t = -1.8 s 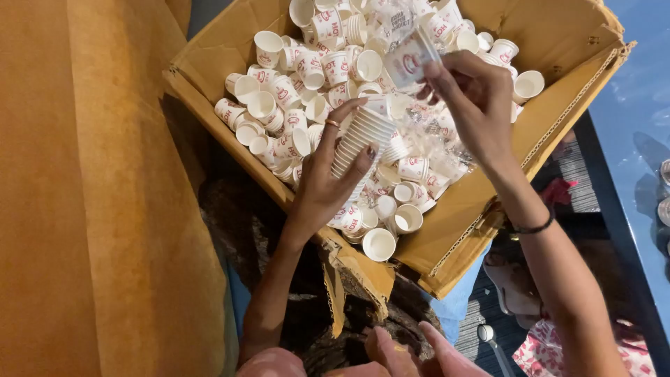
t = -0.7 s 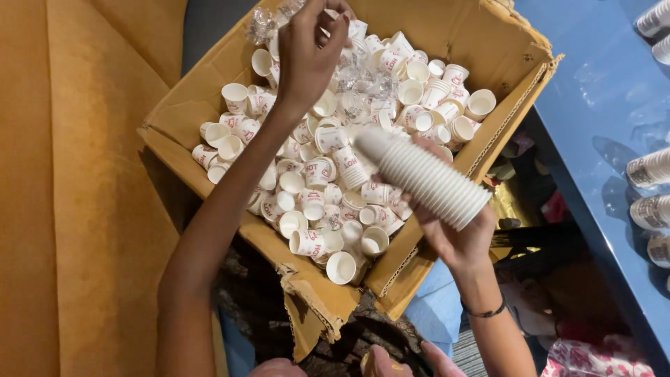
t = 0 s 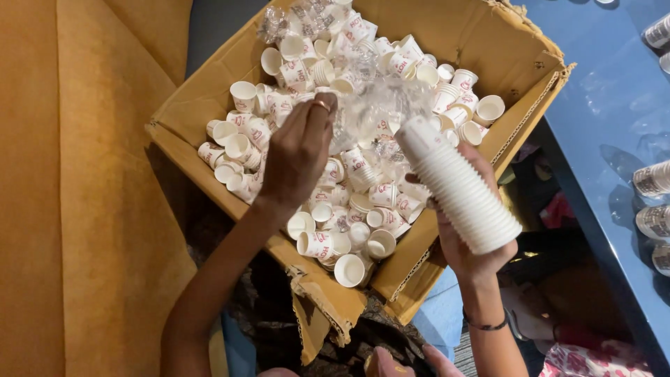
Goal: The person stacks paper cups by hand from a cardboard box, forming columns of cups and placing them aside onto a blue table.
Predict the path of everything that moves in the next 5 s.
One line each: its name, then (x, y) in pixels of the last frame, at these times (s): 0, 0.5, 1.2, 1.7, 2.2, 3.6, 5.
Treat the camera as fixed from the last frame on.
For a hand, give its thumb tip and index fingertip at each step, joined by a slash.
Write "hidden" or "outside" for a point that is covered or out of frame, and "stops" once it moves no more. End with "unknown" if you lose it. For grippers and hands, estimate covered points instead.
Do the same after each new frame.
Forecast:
tall stack of paper cups: (459, 186) (375, 256) (371, 258) (365, 256) (365, 252) (339, 229) (352, 232)
clear plastic sleeve: (372, 105) (358, 136) (386, 144) (381, 138) (378, 144) (346, 228) (362, 240)
left hand: (332, 115)/(332, 102) (342, 189)/(332, 173) (342, 221)/(338, 208) (342, 228)/(338, 216) (345, 229)/(343, 216) (380, 297)/(368, 289) (374, 299)/(369, 289)
right hand: (510, 214)/(460, 148) (377, 271)/(388, 228) (368, 291)/(392, 220) (358, 305)/(408, 233) (363, 301)/(398, 217) (385, 261)/(403, 224) (378, 239)/(382, 231)

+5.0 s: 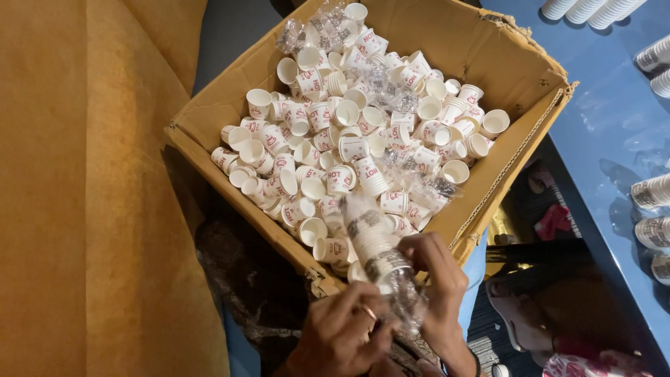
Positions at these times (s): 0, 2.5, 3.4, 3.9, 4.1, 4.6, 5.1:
tall stack of paper cups: (377, 249) outside (660, 320) stops
clear plastic sleeve: (381, 257) outside (660, 320) stops
left hand: (391, 316)/(385, 305) (308, 307)/(307, 300) (411, 374)/(413, 374) (458, 370)/(457, 352) (439, 344)/(432, 337) (420, 306)/(407, 282) (421, 325)/(414, 289)
right hand: (392, 255)/(396, 247) outside unknown

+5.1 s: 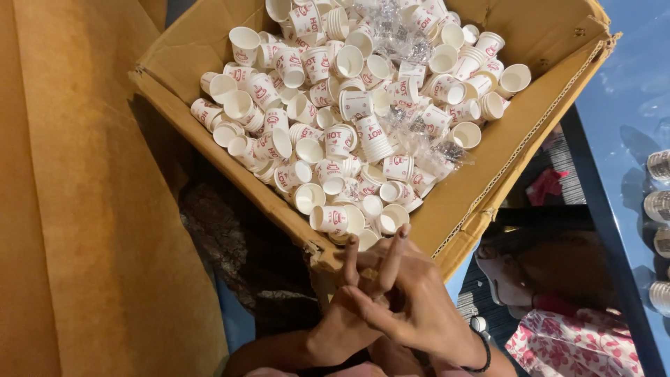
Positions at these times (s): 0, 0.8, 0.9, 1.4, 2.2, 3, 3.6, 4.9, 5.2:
stack of paper cups: (373, 138) (373, 138) (373, 138) (370, 137) (384, 134) (438, 195) (421, 195) (384, 170) (364, 152)
left hand: (413, 289)/(409, 254) (373, 215)/(368, 209) (359, 178)/(353, 175) (302, 150)/(303, 142) (369, 196)/(337, 117) (388, 227)/(394, 170) (390, 227)/(397, 169) (385, 202)/(370, 148) (369, 172)/(342, 125)
right hand: (356, 297)/(359, 258) (484, 195)/(496, 218) (478, 198)/(519, 207) (362, 120)/(380, 112) (378, 148)/(374, 102) (412, 214)/(429, 168) (410, 216)/(428, 167) (410, 182)/(411, 160) (382, 256)/(369, 239)

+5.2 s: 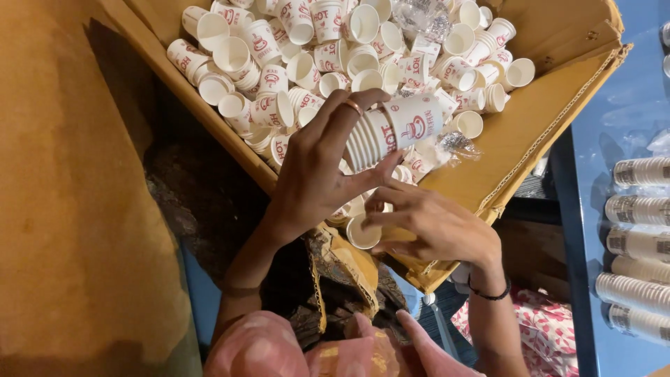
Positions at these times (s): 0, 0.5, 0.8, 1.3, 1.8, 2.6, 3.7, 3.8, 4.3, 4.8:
stack of paper cups: (389, 131) (394, 139) (395, 140) (301, 76) (324, 92) (339, 110) (340, 124) (343, 127) (351, 112) (338, 101)
white paper cup: (363, 231) (442, 140) (438, 140) hidden hidden hidden hidden hidden hidden hidden
short stack of paper cups: hidden hidden hidden hidden hidden hidden (368, 76) (368, 76) (391, 45) (366, 47)
left hand: (399, 156)/(381, 96) (405, 171)/(387, 109) (406, 171)/(385, 110) (326, 102)/(290, 47) (338, 109)/(306, 58) (358, 123)/(329, 77) (358, 133)/(332, 96) (360, 138)/(335, 101) (364, 125)/(335, 75) (365, 123)/(333, 70)
right hand: (385, 244)/(373, 225) (418, 163)/(453, 117) (412, 154)/(470, 104) (363, 132)/(338, 110) (427, 31)/(405, 25) (384, 109)/(395, 95) (378, 69)/(379, 31) (372, 70)/(379, 35) (403, 51)/(381, 14) (398, 33)/(358, 20)

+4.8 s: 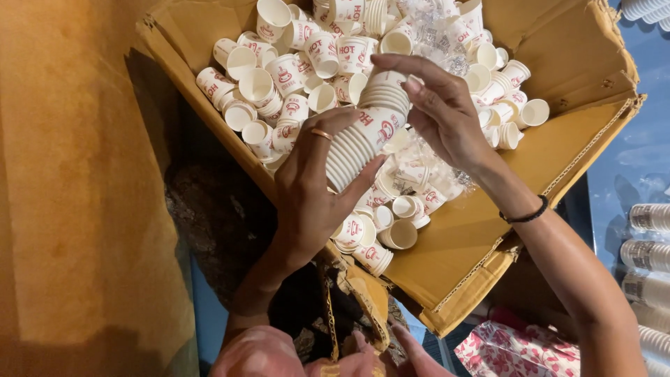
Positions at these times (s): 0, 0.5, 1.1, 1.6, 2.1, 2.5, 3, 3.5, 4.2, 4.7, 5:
stack of paper cups: (358, 143) (349, 124) (346, 129) (360, 158) (365, 161) (372, 159) (359, 203) (396, 270) stops
left hand: (383, 163)/(356, 117) (365, 152)/(336, 98) (357, 149)/(324, 98) (375, 172)/(355, 111) (375, 159)/(377, 129) (384, 151)/(378, 133) (384, 178)/(368, 122) (426, 270)/(418, 238) (428, 284)/(411, 251) (420, 294)/(399, 257) (421, 293)/(390, 261)
right hand: (418, 82)/(379, 66) (387, 149)/(372, 93) (377, 145)/(380, 95) (391, 166)/(381, 126) (420, 113)/(431, 94) (379, 155)/(382, 129) (420, 149)/(404, 148) (441, 293)/(447, 250) (438, 295)/(450, 250) (428, 295)/(438, 250) (432, 300)/(435, 249)

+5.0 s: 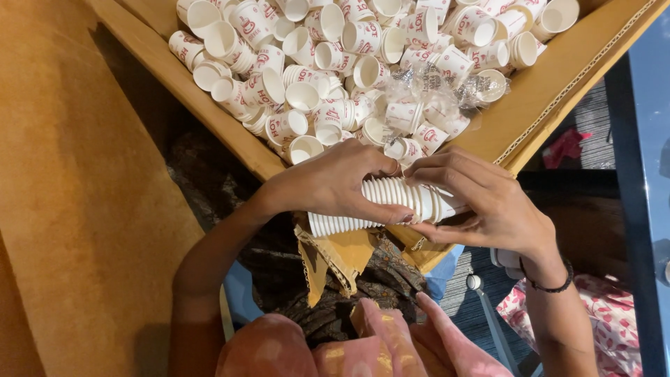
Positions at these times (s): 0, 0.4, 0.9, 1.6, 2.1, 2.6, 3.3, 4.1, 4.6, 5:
stack of paper cups: (382, 205) (385, 206) (383, 204) (383, 204) (382, 195) (383, 195) (379, 193) (369, 195) (374, 197) (368, 196)
left hand: (403, 221)/(378, 197) (398, 225)/(388, 201) (395, 227)/(384, 193) (389, 228)/(383, 198) (387, 223)/(382, 181) (389, 217)/(379, 184) (384, 221)/(381, 178) (379, 221)/(377, 177) (377, 221)/(381, 169) (375, 220)/(375, 165)
right hand: (420, 230)/(417, 176) (427, 230)/(432, 180) (407, 228)/(406, 176) (422, 225)/(422, 171) (414, 225)/(402, 177) (416, 224)/(404, 182) (398, 221)/(385, 174) (391, 224)/(373, 177) (400, 228)/(386, 179) (381, 232)/(375, 172)

